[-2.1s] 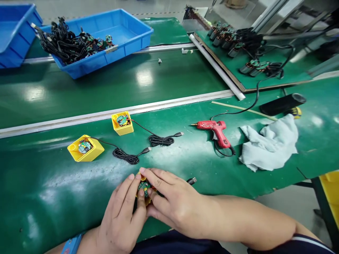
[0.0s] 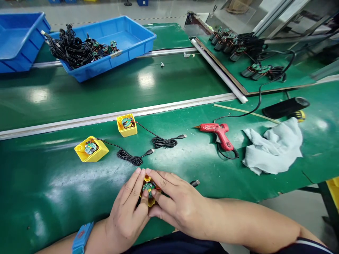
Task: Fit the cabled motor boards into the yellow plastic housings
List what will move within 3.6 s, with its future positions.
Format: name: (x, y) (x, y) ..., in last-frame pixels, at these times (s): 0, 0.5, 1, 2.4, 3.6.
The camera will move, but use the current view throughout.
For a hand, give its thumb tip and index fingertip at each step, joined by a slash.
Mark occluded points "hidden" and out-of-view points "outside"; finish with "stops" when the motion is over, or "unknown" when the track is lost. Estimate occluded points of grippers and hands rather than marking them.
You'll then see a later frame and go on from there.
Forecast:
right hand: (152, 210)/(152, 194) (157, 207)/(151, 202) unknown

